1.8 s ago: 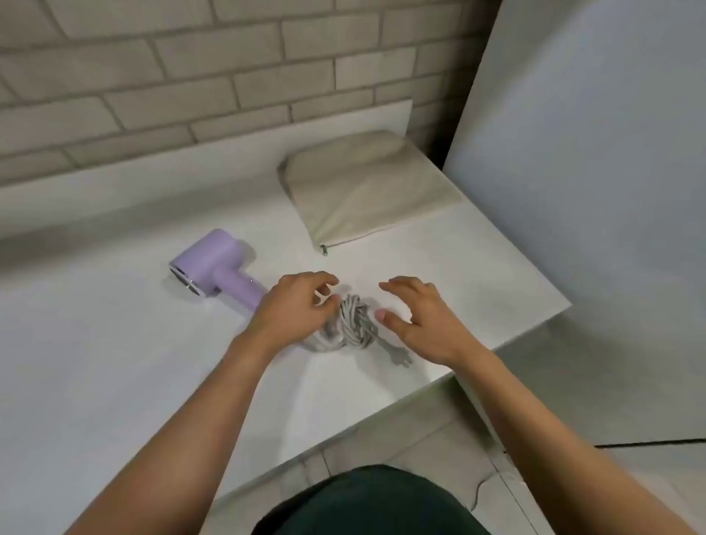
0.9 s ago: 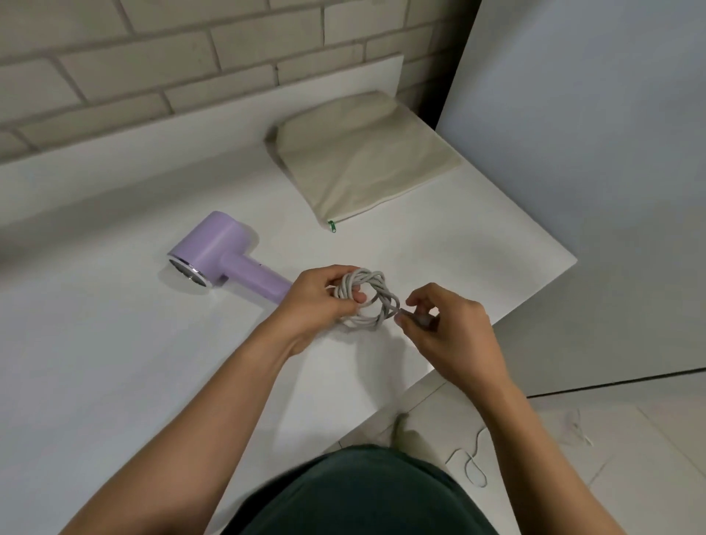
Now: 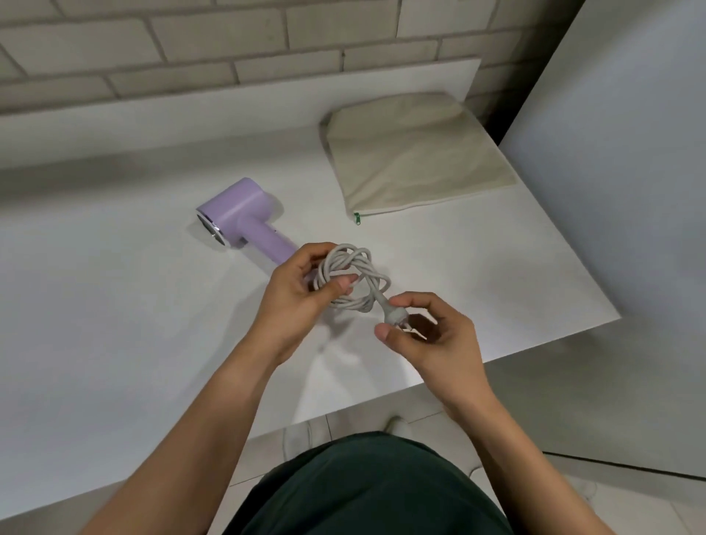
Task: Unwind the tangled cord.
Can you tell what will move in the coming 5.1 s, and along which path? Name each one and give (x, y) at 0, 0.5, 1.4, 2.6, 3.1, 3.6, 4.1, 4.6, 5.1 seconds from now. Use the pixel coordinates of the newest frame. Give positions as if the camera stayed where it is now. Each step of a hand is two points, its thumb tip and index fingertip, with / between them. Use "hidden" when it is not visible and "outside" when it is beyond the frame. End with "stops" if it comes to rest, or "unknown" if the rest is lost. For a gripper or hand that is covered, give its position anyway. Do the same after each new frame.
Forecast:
grey coiled power cord with plug: (352, 278) (359, 278) (369, 282) (387, 278) (379, 296) (384, 295) (395, 265) (382, 272) (381, 276)
left hand: (351, 282)/(341, 256) (360, 292)/(357, 255) (361, 300)/(371, 251) (373, 259)/(378, 236) (384, 279)/(393, 261) (369, 264)/(370, 252) (380, 262)/(378, 251) (365, 292)/(385, 251) (368, 287)/(376, 261)
right hand: (381, 328)/(392, 304) (388, 318)/(384, 303) (363, 305)/(395, 255) (406, 273)/(404, 279) (408, 258)/(421, 207) (418, 278)/(414, 285) (425, 287)/(422, 293) (397, 274)/(422, 286) (407, 304)/(419, 272)

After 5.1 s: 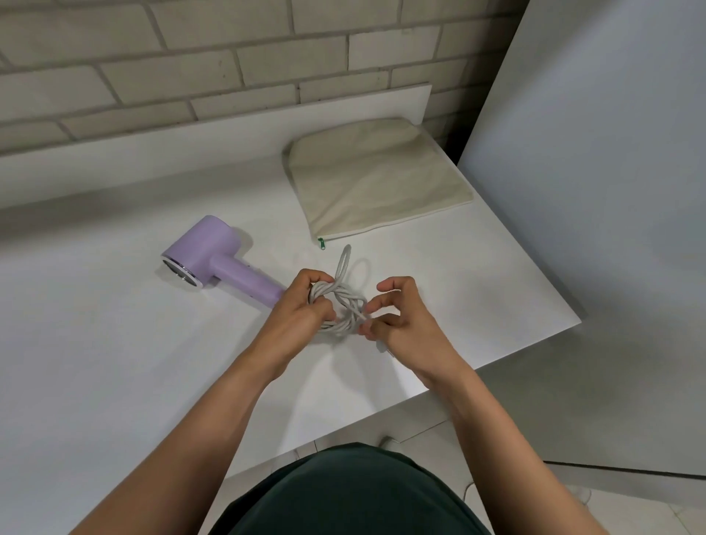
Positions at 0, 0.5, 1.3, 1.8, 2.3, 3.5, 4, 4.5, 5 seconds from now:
left hand: (329, 314)/(335, 288) (349, 314)/(345, 278) (344, 295)/(344, 291) (341, 290)/(350, 278) (336, 314)/(348, 287) (344, 300)/(344, 287) (341, 289)/(338, 274) (323, 299)/(347, 286) (335, 293)/(352, 287)
right hand: (369, 328)/(378, 295) (350, 303)/(375, 316) (329, 312)/(369, 236) (330, 315)/(360, 276) (374, 289)/(364, 262) (439, 293)/(431, 290) (360, 324)/(367, 318) (363, 303)/(370, 309) (358, 303)/(362, 264)

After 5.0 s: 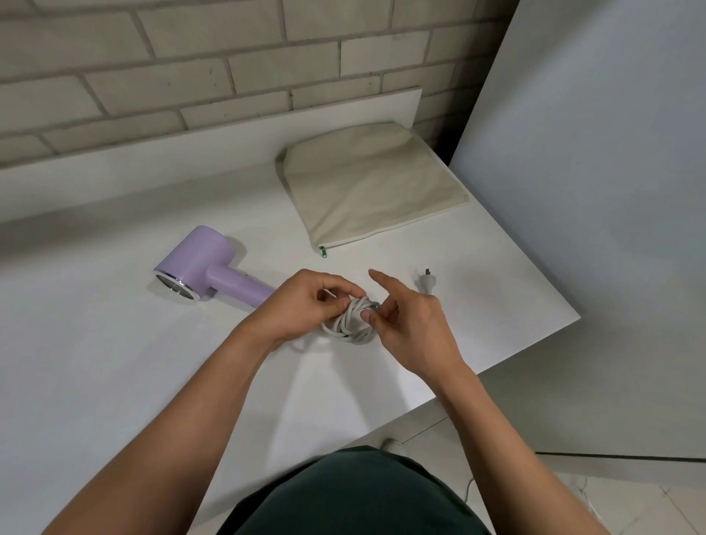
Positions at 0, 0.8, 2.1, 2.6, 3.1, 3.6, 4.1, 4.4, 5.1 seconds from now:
grey coiled power cord with plug: (353, 319) (356, 318) (363, 321) (359, 326) (361, 324) (356, 326) (362, 311) (353, 309) (349, 335)
left hand: (344, 303)/(362, 296) (325, 274)/(327, 276) (337, 272)/(321, 284) (315, 251)/(314, 262) (294, 259)/(304, 255) (272, 266)/(276, 273) (295, 263)/(295, 265) (275, 269)/(264, 284) (338, 335)/(354, 325)
right hand: (368, 312)/(370, 272) (365, 317)/(364, 306) (377, 317)/(374, 306) (373, 320)/(362, 300) (372, 315)/(360, 316) (361, 317)/(359, 311) (372, 296)/(367, 286) (365, 287)/(359, 280) (373, 317)/(357, 260)

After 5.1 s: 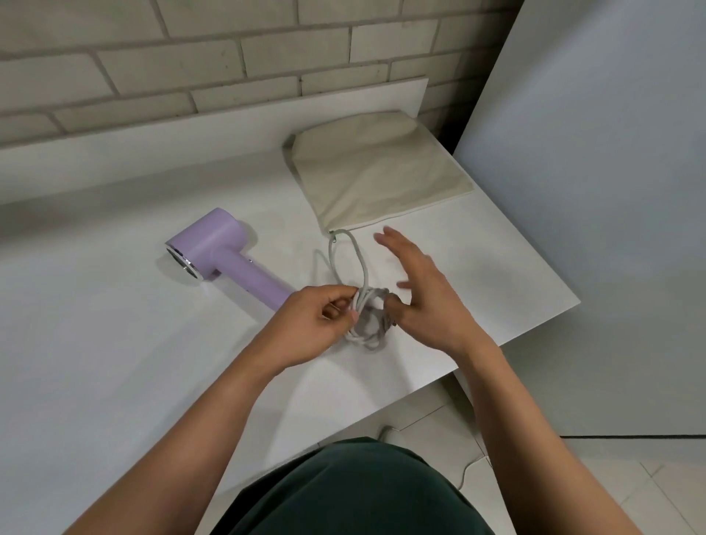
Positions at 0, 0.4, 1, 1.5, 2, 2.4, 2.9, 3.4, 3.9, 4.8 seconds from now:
grey coiled power cord with plug: (365, 312) (373, 317) (375, 320) (378, 303) (377, 294) (372, 296) (369, 299) (373, 289) (376, 287) (378, 281)
left hand: (355, 312)/(370, 303) (360, 310)/(371, 296) (360, 302)/(372, 294) (365, 288)/(378, 288) (366, 283)/(375, 288) (347, 286)/(376, 277) (354, 292)/(367, 288) (333, 257)/(344, 261) (356, 277)/(369, 264) (338, 246)/(330, 262)
right hand: (388, 295)/(373, 240) (389, 285)/(381, 283) (384, 299)/(379, 300) (378, 299)/(388, 286) (393, 285)/(385, 285) (382, 288)/(370, 262) (387, 291)/(382, 277) (385, 291)/(380, 272) (387, 279)/(376, 273) (382, 284)/(378, 264)

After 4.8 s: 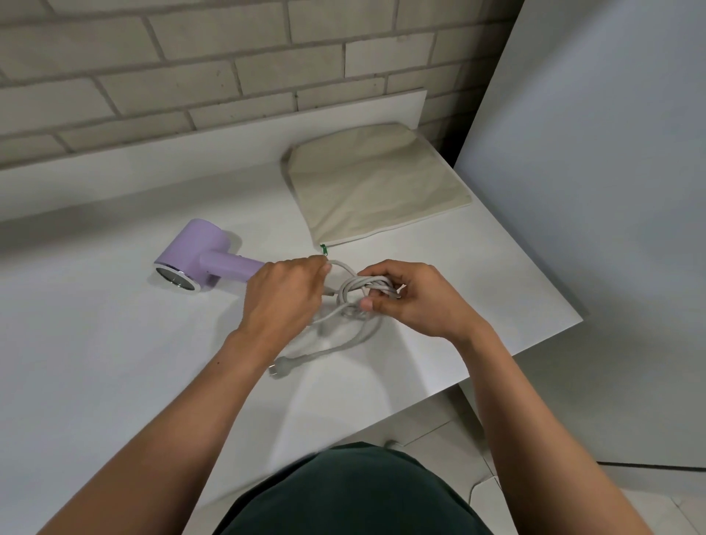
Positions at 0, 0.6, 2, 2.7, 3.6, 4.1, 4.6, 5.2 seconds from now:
grey coiled power cord with plug: (360, 298) (359, 311) (358, 291) (363, 290) (369, 297) (371, 293) (361, 313) (372, 316)
left hand: (320, 262)/(312, 279) (314, 275)/(319, 246) (340, 265)/(333, 271) (341, 267)/(345, 265) (279, 299)/(288, 311) (334, 315)/(348, 302) (361, 335)/(378, 300) (350, 326)/(353, 312)
right hand: (363, 301)/(360, 281) (359, 302)/(354, 298) (376, 271)/(363, 272) (383, 268)/(369, 272) (380, 268)/(371, 271) (381, 273)/(375, 270) (364, 315)/(357, 299) (375, 301)/(373, 294)

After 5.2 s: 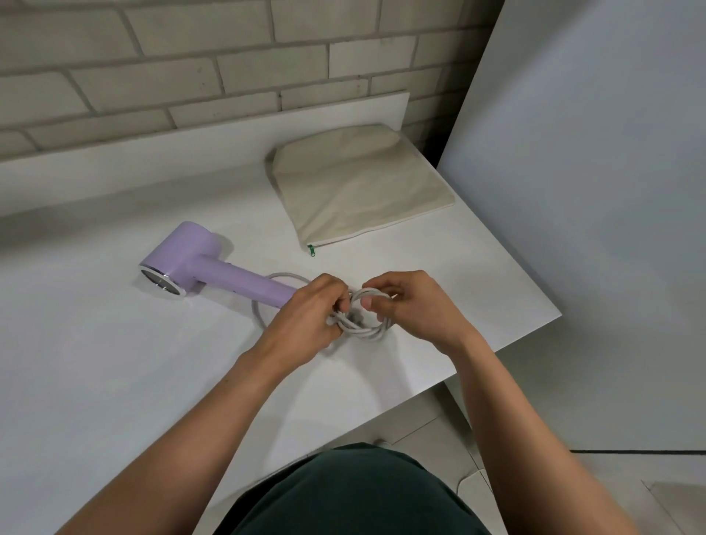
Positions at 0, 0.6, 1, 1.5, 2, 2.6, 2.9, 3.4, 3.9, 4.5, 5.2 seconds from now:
grey coiled power cord with plug: (362, 314) (362, 301) (365, 298) (356, 316) (358, 316) (363, 302) (362, 308) (361, 314) (359, 324) (357, 342) (354, 338)
left hand: (340, 326)/(343, 311) (342, 290)/(348, 275) (344, 287)/(355, 270) (342, 311)/(357, 285) (351, 299)/(357, 297) (352, 290)/(358, 290) (350, 298)/(356, 295) (348, 304)/(353, 304) (350, 315)/(348, 312) (344, 337)/(363, 324) (364, 304)/(348, 325)
right hand: (365, 300)/(363, 293) (374, 299)/(377, 281) (371, 283)/(367, 277) (410, 238)/(419, 235) (355, 292)/(351, 288) (398, 263)/(384, 252) (373, 270)/(371, 273) (430, 257)/(427, 248) (376, 291)/(372, 288) (431, 231)/(427, 233) (360, 293)/(336, 278)

